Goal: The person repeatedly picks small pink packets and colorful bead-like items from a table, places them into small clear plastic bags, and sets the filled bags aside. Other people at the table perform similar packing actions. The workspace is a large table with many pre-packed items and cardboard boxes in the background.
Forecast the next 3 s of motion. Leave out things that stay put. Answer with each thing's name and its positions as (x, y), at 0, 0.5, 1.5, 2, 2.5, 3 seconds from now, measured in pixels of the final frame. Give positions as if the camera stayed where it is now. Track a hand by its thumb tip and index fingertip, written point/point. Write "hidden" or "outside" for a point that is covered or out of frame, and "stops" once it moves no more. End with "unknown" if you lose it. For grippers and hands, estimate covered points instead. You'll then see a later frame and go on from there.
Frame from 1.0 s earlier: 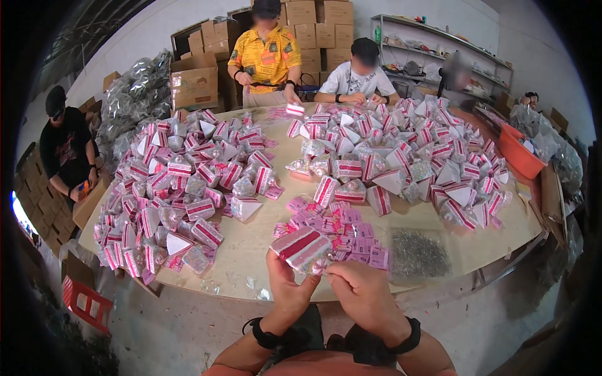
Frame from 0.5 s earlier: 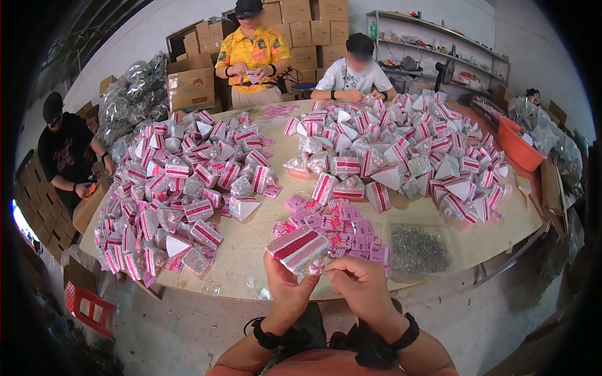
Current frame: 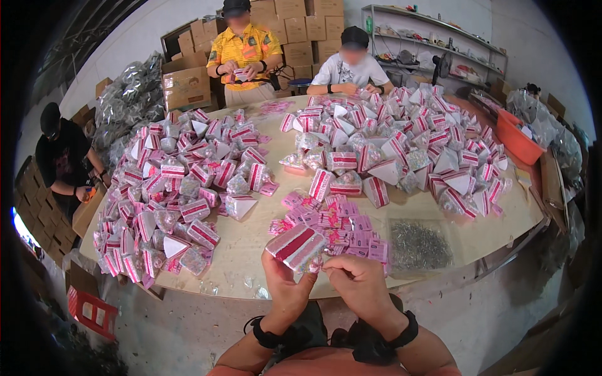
bagged cake-slice toy with red and white stripes: (296, 247) (304, 248) (233, 219) stops
left hand: (319, 266)/(284, 237) (319, 267)/(291, 237) (264, 247)/(254, 226) (285, 244)/(277, 222) (280, 242)/(270, 222) (292, 241)/(286, 215)

